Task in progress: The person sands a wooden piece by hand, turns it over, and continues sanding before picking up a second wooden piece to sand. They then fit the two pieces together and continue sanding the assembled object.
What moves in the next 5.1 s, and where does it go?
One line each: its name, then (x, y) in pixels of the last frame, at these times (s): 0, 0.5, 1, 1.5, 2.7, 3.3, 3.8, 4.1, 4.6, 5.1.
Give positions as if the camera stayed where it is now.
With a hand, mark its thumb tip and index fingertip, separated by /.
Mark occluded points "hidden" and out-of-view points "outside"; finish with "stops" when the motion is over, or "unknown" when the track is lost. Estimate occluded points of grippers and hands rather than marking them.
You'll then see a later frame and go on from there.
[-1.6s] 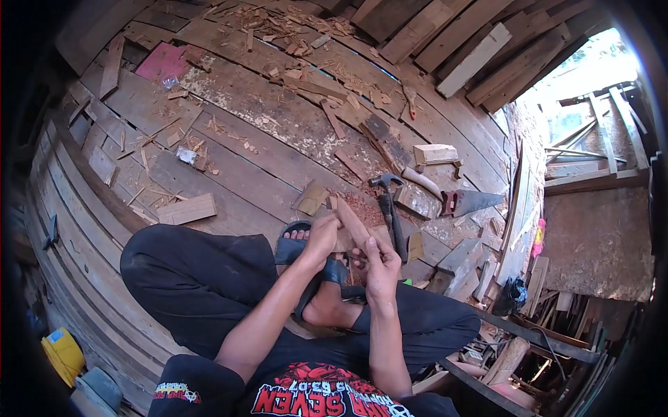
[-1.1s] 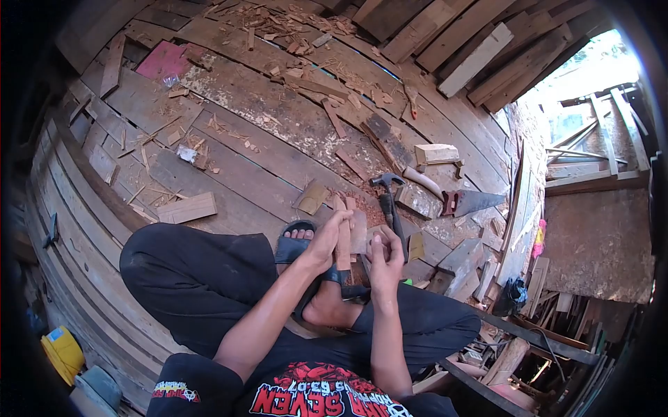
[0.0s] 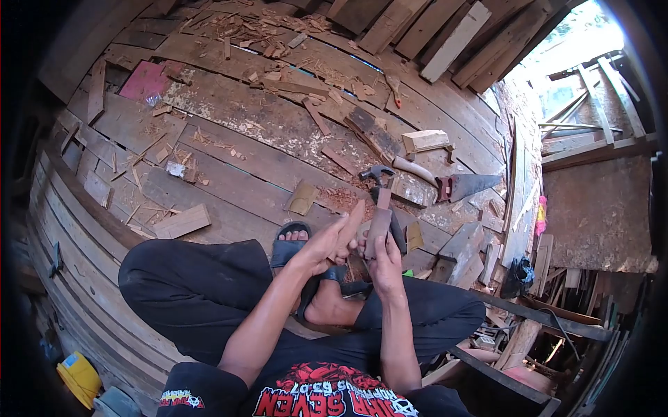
tapered carved wooden piece: (352, 225) (357, 236) (343, 212) (338, 211) (337, 230) (337, 224) (343, 225) (338, 237) (335, 235) (334, 220)
thin flat wooden stick: (380, 215) (379, 214) (351, 222) (345, 222) (338, 219) (331, 230) (330, 232) (351, 212) (351, 207) (333, 221)
worn folded sandpaper: (378, 231) (378, 226) (347, 235) (343, 232) (341, 228) (335, 238) (334, 239) (354, 220) (352, 215) (335, 228)
left hand: (347, 218)/(360, 232) (353, 226)/(363, 234) (338, 223)/(351, 223) (334, 222)/(344, 216) (315, 214)/(346, 225) (298, 206)/(349, 220) (296, 211)/(353, 230) (313, 219)/(355, 221) (306, 211)/(350, 222) (301, 205)/(344, 211)
right hand: (381, 234)/(369, 229) (373, 233)/(386, 215) (345, 243)/(355, 218) (347, 234)/(354, 209) (344, 235)/(342, 208) (343, 244)/(341, 217) (344, 249)/(337, 221) (350, 232)/(354, 205) (347, 228)/(353, 203) (339, 232)/(344, 207)

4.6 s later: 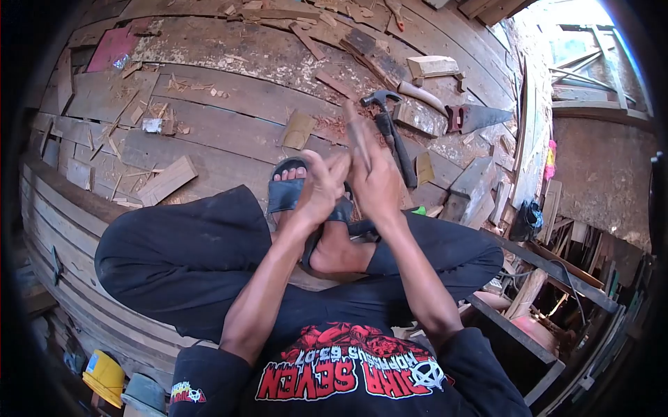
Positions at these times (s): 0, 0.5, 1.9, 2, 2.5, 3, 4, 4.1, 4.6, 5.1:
tapered carved wooden piece: (339, 170) (337, 152) (353, 157) (350, 170) (347, 171) (357, 167) (355, 161) (353, 174) (357, 178) (351, 171)
thin flat wooden stick: (357, 136) (335, 153) (329, 159) (363, 141) (362, 138) (357, 159) (332, 169) (372, 139) (371, 143) (363, 147)
worn folded sandpaper: (359, 145) (339, 162) (333, 166) (366, 148) (364, 145) (359, 163) (336, 178) (374, 146) (373, 151) (365, 152)
left hand: (301, 144)/(356, 154) (294, 136)/(349, 141) (290, 146)/(364, 148) (299, 146)/(357, 162) (315, 153)/(353, 164) (314, 154)/(356, 168) (308, 150)/(358, 148) (317, 158)/(355, 162) (321, 162)/(363, 170) (336, 174)/(353, 157)
right hand: (354, 160)/(359, 130) (345, 167)/(348, 136) (344, 178)/(348, 146) (358, 166)/(361, 131) (359, 162)/(368, 132) (358, 177)/(359, 153) (343, 192)/(340, 162) (365, 167)/(369, 135) (369, 172)/(378, 139) (361, 178)/(361, 151)

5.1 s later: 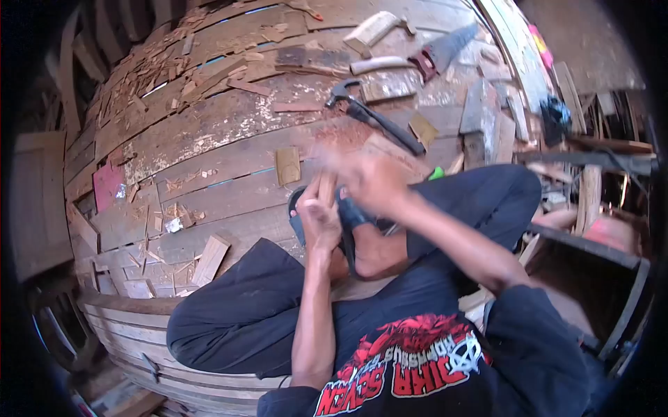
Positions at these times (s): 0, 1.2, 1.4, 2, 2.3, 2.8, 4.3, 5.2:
tapered carved wooden piece: (327, 186) (327, 173) (328, 175) (330, 194) (323, 193) (335, 201) (283, 204) (293, 202)
thin flat wooden stick: (329, 156) (314, 179) (325, 171) (332, 160) (324, 158) (329, 149) (361, 137) (350, 174)
worn folded sandpaper: (333, 160) (324, 186) (333, 178) (338, 168) (330, 166) (336, 158) (371, 148) (355, 179)
left hand: (303, 201)/(329, 168) (288, 184)/(342, 178) (277, 181)/(341, 181) (313, 182)/(336, 188) (305, 181)/(329, 187) (314, 189)/(336, 194) (272, 175)/(283, 178) (256, 170)/(283, 159)
right hand: (342, 185)/(329, 161) (332, 197)/(324, 171) (337, 190)/(330, 160) (341, 176)/(338, 159) (331, 177)/(329, 155) (336, 167)/(334, 146) (376, 149)/(366, 142) (361, 173)/(358, 173)

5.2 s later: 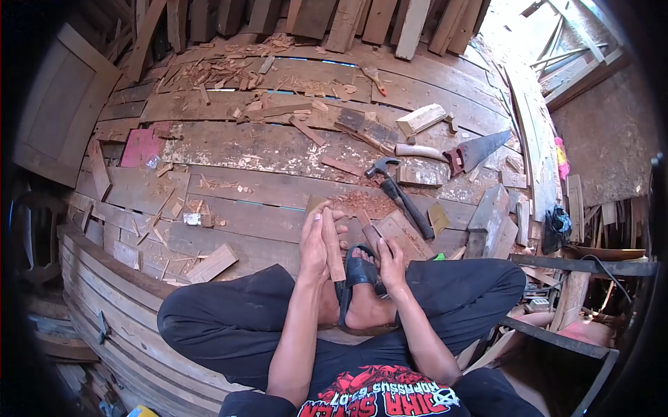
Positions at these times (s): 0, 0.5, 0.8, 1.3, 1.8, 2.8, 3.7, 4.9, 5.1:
tapered carved wooden piece: (332, 244) (333, 238) (343, 230) (373, 229) (350, 225) (317, 224) (342, 232) stops
thin flat wooden stick: (372, 238) (370, 233) (370, 233) (388, 215) (383, 217) (369, 222) (381, 216) (348, 270) (360, 251)
worn folded sandpaper: (375, 243) (373, 239) (374, 242) (392, 226) (386, 224) (375, 231) (387, 225) (349, 270) (360, 251)
left hand: (308, 208)/(330, 207) (290, 218)/(308, 224) (306, 219)/(323, 217) (369, 235)/(367, 237) (367, 233)/(361, 227) (295, 213)/(305, 209) (291, 213)/(297, 214) (320, 237)/(314, 243) (344, 241)/(340, 247)
right hand: (382, 239)/(378, 239) (379, 237)/(373, 236) (379, 238)/(372, 238) (399, 221)/(391, 221) (393, 222)/(386, 221) (388, 227)/(376, 238) (404, 220)/(384, 231) (363, 264)/(360, 264) (374, 254)/(368, 256)

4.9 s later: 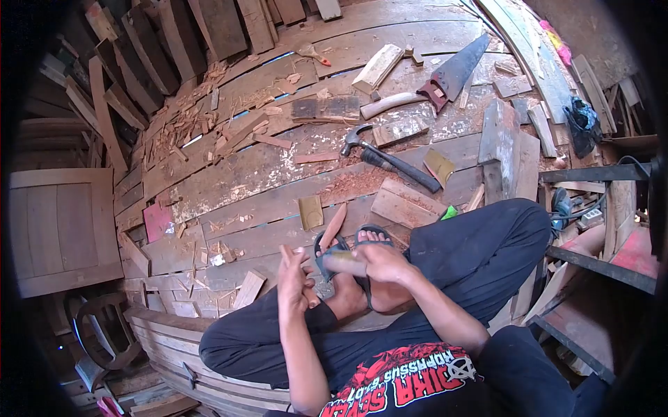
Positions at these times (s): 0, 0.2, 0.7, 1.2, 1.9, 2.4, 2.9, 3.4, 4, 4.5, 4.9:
thin flat wooden stick: (344, 264) (347, 243) (332, 270) (323, 276) (370, 210) (354, 209) (346, 238) (366, 219) (362, 226) (372, 217) (341, 245)
worn folded sandpaper: (345, 264) (347, 243) (327, 255) (297, 275) (276, 269) (317, 264) (335, 256) (343, 252) (337, 247) (338, 245) (337, 239)
left hand: (298, 247)/(300, 251) (321, 243)/(325, 246) (319, 241)/(317, 238) (281, 261)/(292, 259) (255, 263)/(267, 252) (304, 247)/(316, 243) (326, 244)/(330, 237) (323, 239)/(336, 233) (327, 245)/(330, 236) (325, 249)/(328, 241) (314, 242)/(326, 241)
right hand: (356, 254)/(358, 253) (361, 242)/(360, 244) (360, 226)/(357, 228) (324, 280)/(324, 278) (386, 206)/(388, 212) (378, 209)/(374, 210) (346, 245)/(346, 241) (368, 215)/(367, 227) (350, 240)/(367, 226) (361, 228)/(376, 207) (344, 257)/(344, 242)

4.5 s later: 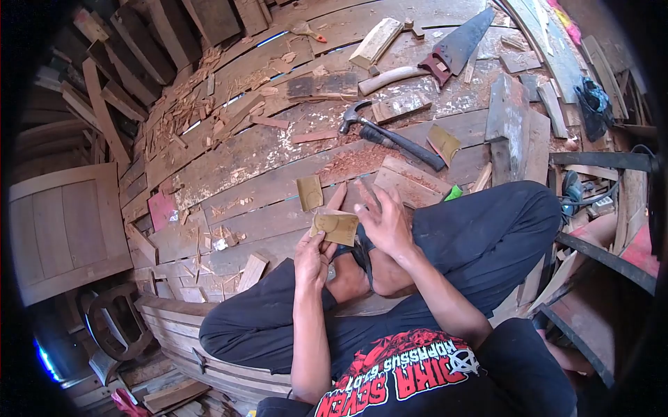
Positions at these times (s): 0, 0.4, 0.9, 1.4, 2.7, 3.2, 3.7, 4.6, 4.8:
thin flat wooden stick: (368, 198) (335, 228) (332, 226) hidden (344, 244) (346, 239) (344, 224) (339, 215) (338, 222)
left hand: (322, 231)/(326, 223) (310, 225)/(323, 223) (310, 224)/(318, 223) (329, 222)/(330, 204) (315, 216)/(325, 210) (322, 210)/(321, 204) (319, 223)/(314, 204) (314, 223)/(309, 217) (320, 226)/(316, 220)
right hand: (357, 210)/(374, 187) (339, 241)/(338, 225) (343, 227)/(343, 205) (335, 240)/(343, 201) (348, 214)/(333, 241) (346, 216)/(339, 240) (350, 215)/(351, 216) (360, 207)/(362, 194) (348, 228)/(342, 203)

